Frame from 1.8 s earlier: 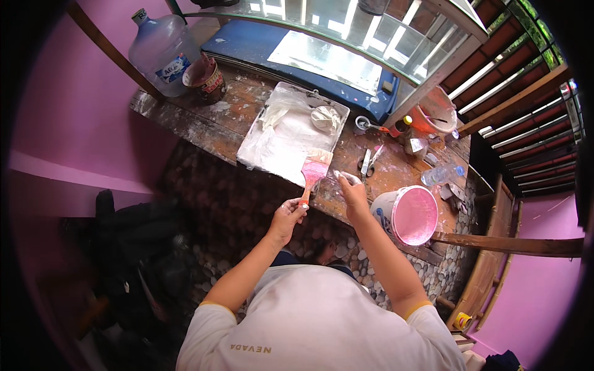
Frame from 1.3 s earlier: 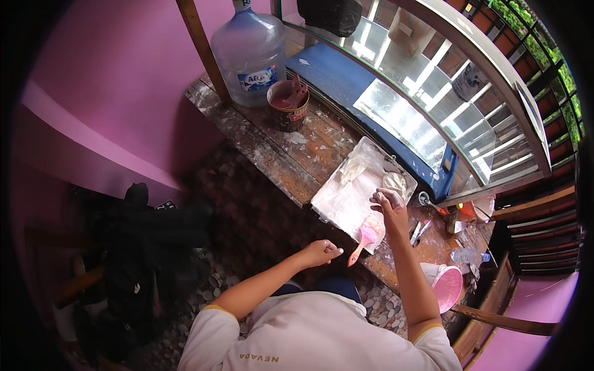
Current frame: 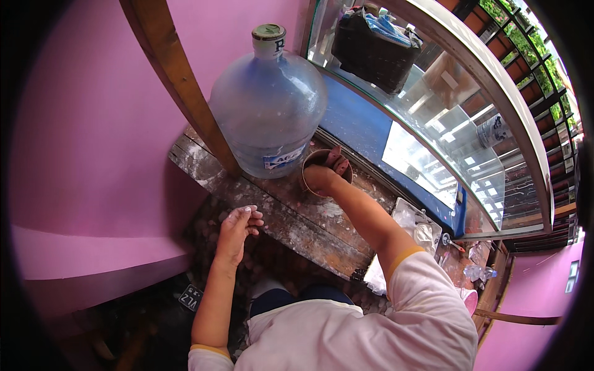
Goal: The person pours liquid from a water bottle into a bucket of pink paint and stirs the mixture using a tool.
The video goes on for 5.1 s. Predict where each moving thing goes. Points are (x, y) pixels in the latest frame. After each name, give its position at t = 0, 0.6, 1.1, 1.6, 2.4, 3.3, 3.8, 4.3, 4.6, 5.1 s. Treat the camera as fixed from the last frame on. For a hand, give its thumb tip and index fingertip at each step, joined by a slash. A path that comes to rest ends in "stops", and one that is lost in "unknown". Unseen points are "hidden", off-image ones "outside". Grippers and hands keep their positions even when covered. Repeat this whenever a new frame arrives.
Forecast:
left hand: (248, 210)/(255, 209) (256, 197)/(263, 198) (255, 196)/(262, 197) (272, 180)/(285, 184) (311, 163)/(324, 162) (315, 167)/(322, 161) (302, 175)/(307, 178) (318, 164)/(331, 155) (321, 165)/(332, 156) (311, 153)/(322, 157)
right hand: (306, 187)/(304, 187) (315, 190)/(316, 188) (310, 190)/(312, 189) (310, 171)/(306, 175) (315, 172)/(313, 171) (315, 166)/(308, 168) (309, 172)/(317, 165) (313, 165)/(319, 159) (312, 177)/(315, 170) (322, 170)/(318, 161)

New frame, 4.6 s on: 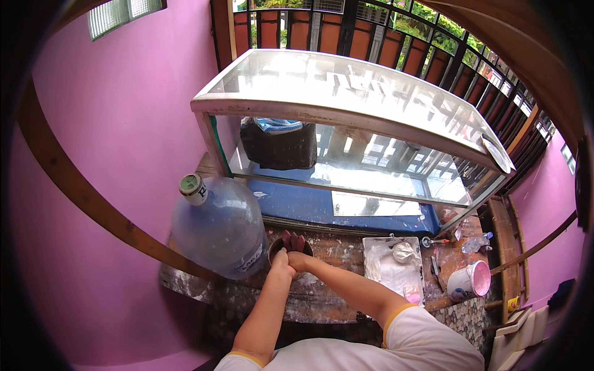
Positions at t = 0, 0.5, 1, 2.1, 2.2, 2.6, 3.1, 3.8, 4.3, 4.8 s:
left hand: (279, 249)/(284, 238) (267, 244)/(277, 242) (296, 264)/(284, 250) (268, 250)/(280, 246) (270, 249)/(280, 246) (269, 252)/(278, 250) (285, 247)/(290, 249) (270, 243)/(277, 250) (298, 262)/(282, 243) (294, 274)/(291, 251)
right hand: (278, 261)/(279, 254) (279, 257)/(273, 251) (278, 252)/(277, 256) (276, 253)/(279, 257) (277, 254)/(281, 255) (280, 254)/(278, 256) (283, 268)/(282, 267) (283, 270)/(277, 267) (286, 245)/(279, 249) (280, 248)/(278, 254)

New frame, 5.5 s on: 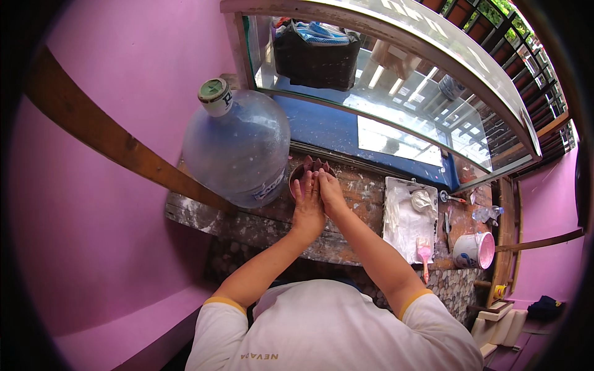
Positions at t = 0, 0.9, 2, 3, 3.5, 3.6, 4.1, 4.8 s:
left hand: (322, 206)/(322, 178) (325, 178)/(318, 182) (327, 188)/(323, 172) (294, 173)/(304, 171) (304, 169)/(313, 176) (303, 170)/(314, 173) (314, 174)/(321, 163) (316, 196)/(315, 167)
right hand: (318, 170)/(310, 175) (309, 188)/(314, 180) (330, 165)/(314, 174) (299, 178)/(291, 170) (302, 198)/(300, 194) (303, 195)/(300, 191) (322, 158)/(316, 165) (303, 168)/(306, 177)

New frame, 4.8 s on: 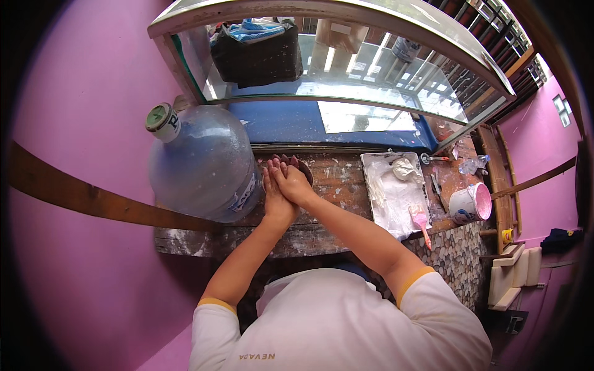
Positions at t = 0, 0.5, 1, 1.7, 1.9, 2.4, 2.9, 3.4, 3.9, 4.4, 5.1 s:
left hand: (295, 192)/(286, 164) (304, 195)/(290, 164) (296, 180)/(296, 167) (277, 159)/(284, 160) (276, 158)/(286, 151) (302, 177)/(294, 163) (289, 171)/(291, 160) (271, 163)/(273, 172) (275, 165)/(289, 162) (274, 168)/(288, 172) (257, 176)/(269, 178)
right hand: (274, 168)/(280, 176) (299, 151)/(292, 169) (290, 153)/(287, 163) (280, 173)/(278, 164) (287, 166)/(290, 154) (297, 143)/(288, 159) (292, 140)/(280, 152) (279, 187)/(273, 174) (292, 189)/(283, 163) (293, 193)/(282, 172) (273, 189)/(275, 192)

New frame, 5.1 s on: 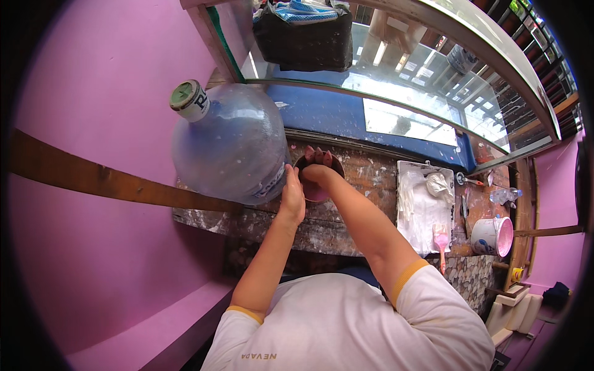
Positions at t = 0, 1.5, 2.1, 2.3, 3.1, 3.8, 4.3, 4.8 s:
small clear plastic water bottle: (504, 196) (504, 196) (504, 196) (504, 196) (504, 196) (504, 196) (510, 192) (532, 223)
left hand: (282, 166)/(295, 169) (318, 174)/(322, 148) (305, 187)/(299, 181) (353, 196)/(347, 193) (464, 225)/(461, 225) (466, 251)/(463, 252) (465, 255)/(460, 258) (468, 246)/(463, 248)
right hand: (298, 179)/(300, 182) (314, 138)/(308, 145) (440, 250)/(432, 243) (437, 292)/(440, 287) (494, 271)/(494, 268) (489, 195)/(497, 184) (501, 190)/(505, 183) (523, 224)/(529, 216)

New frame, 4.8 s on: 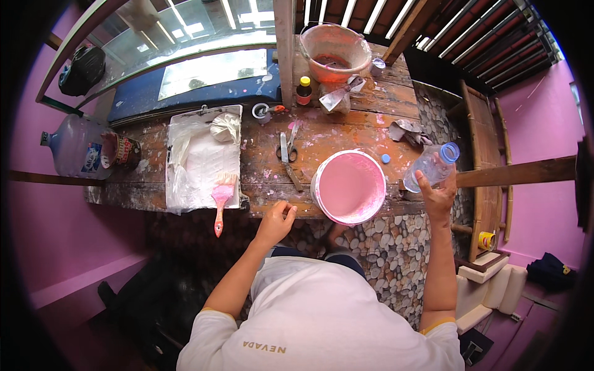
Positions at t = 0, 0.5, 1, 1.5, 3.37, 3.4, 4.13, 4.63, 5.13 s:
small clear plastic water bottle: (430, 168) (404, 212) (395, 218) (393, 216) (392, 211) (392, 211) (401, 138) (375, 138) (372, 139)
left hand: (296, 208)/(291, 210) (296, 212)/(291, 214) (299, 211)/(295, 214) (301, 209)/(296, 212) (316, 176)/(315, 177) (316, 176)/(315, 177) (299, 190)/(299, 192) (296, 197)/(299, 200) (295, 195)/(298, 198)
right hand: (419, 173)/(438, 158) (397, 225)/(413, 203) (393, 236)/(408, 216) (395, 237)/(409, 218) (394, 231)/(409, 213) (394, 231)/(409, 212) (392, 141)/(405, 131) (368, 143)/(381, 129) (385, 160)/(391, 152)

